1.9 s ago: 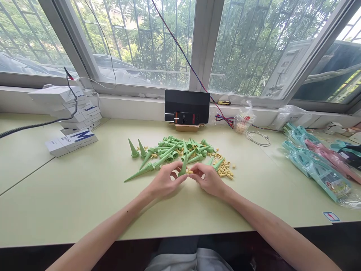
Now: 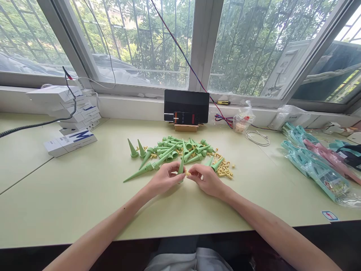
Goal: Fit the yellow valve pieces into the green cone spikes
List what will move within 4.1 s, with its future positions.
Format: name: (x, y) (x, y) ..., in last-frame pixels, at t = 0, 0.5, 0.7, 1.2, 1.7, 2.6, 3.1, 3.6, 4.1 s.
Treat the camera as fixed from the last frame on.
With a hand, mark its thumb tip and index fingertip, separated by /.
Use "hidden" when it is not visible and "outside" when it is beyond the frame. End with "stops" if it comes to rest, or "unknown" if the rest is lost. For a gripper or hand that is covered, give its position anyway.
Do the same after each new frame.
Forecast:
right hand: (188, 176)/(190, 178) (190, 176)/(193, 181) (190, 176)/(194, 182) (190, 176)/(196, 183) (189, 178)/(193, 183) (189, 178)/(198, 184) stops

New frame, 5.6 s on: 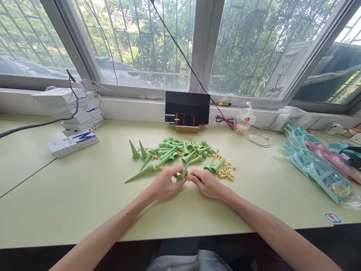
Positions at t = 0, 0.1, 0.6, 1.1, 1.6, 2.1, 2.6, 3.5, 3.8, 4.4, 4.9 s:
green cone spike: (183, 174) (182, 174) (169, 164) (126, 141) (131, 152) (133, 155) (136, 152) stops
yellow valve piece: (188, 177) (188, 175) (176, 162) hidden hidden hidden hidden hidden hidden hidden hidden
green cone spike: (163, 161) (163, 161) (163, 161) (163, 161) (163, 161) (163, 161) (163, 161) (163, 160) (163, 160) (169, 159) (180, 169)
green cone spike: (142, 173) (142, 173) (142, 173) (142, 173) (142, 173) (142, 173) (142, 173) (133, 174) (130, 174) (141, 171) (141, 171)
left hand: (188, 177)/(187, 182) (186, 177)/(184, 182) (173, 163)/(174, 164) (135, 144)/(132, 145) (138, 156)/(132, 159) (140, 157)/(136, 156) (143, 156)/(134, 158) (164, 164)/(158, 164) (164, 164)/(159, 167) (170, 163)/(167, 165) (182, 171)/(179, 174)
right hand: (189, 177)/(191, 183) (189, 176)/(188, 176) (190, 177)/(187, 171) (190, 177)/(186, 173) (190, 177)/(187, 177) (189, 177)/(187, 178) (189, 178)/(187, 180) (188, 178)/(188, 183) stops

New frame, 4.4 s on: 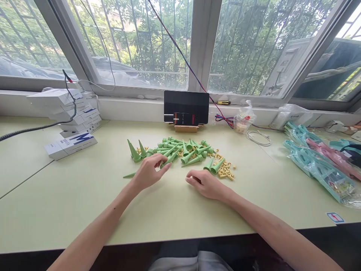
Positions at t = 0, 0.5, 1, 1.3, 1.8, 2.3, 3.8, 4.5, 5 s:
green cone spike: (169, 160) (179, 169) stops
left hand: (169, 164)/(167, 165) (181, 172)/(179, 174) (179, 171)/(180, 172) (179, 171)/(181, 170) (174, 163)/(170, 167) (183, 183)/(177, 191) stops
right hand: (188, 179)/(188, 184) (188, 180)/(188, 184) (188, 180)/(188, 184) (188, 180)/(188, 184) (189, 178)/(191, 184) (207, 155)/(207, 161) (211, 155)/(209, 158) (211, 155)/(211, 159) (202, 158)/(202, 160)

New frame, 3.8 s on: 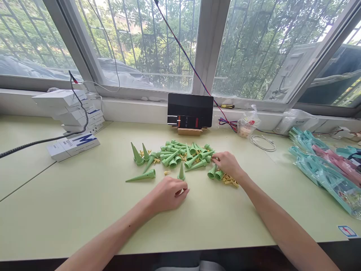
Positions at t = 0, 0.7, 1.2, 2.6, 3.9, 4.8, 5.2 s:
yellow valve piece: hidden hidden (206, 161) (192, 179) (190, 176) stops
left hand: (185, 190)/(177, 198) (185, 188)/(178, 196) (185, 188)/(178, 196) (178, 171)/(174, 178) (183, 173)/(183, 171) (186, 173)/(185, 172) (186, 172)/(185, 171)
right hand: (214, 159)/(212, 162) (215, 159)/(214, 163) (206, 162)/(206, 164) (195, 177)/(194, 181) (192, 177)/(191, 180) stops

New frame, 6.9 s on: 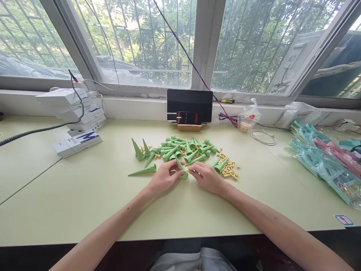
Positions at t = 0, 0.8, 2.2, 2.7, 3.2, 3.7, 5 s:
left hand: (186, 170)/(186, 167) (184, 173)/(185, 174) (184, 174)/(184, 176) (183, 169)/(182, 172) (183, 171)/(181, 175) (184, 172)/(185, 175) (185, 168)/(184, 170)
right hand: (191, 171)/(189, 174) (189, 173)/(191, 178) (190, 171)/(191, 177) (189, 173)/(189, 169) (190, 173)/(189, 172) (191, 171)/(192, 176) (191, 170)/(187, 166)

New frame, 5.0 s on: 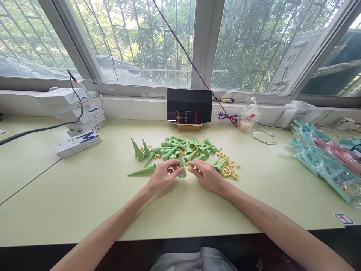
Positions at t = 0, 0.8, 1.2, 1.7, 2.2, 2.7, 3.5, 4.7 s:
green cone spike: (182, 166) (183, 167) (184, 166) (184, 166) (183, 163) (183, 160) (185, 164) (186, 172)
left hand: (185, 168)/(184, 170) (186, 169)/(185, 171) (185, 170)/(185, 171) (185, 170)/(188, 168) (185, 168)/(187, 164) (186, 167)/(185, 161) (185, 171)/(187, 163) (183, 172)/(193, 169)
right hand: (191, 170)/(186, 166) (191, 171)/(192, 176) (192, 170)/(194, 177) (192, 168)/(194, 176) (189, 171)/(188, 169) (190, 171)/(188, 168) (190, 171)/(191, 175) (192, 169)/(195, 177)

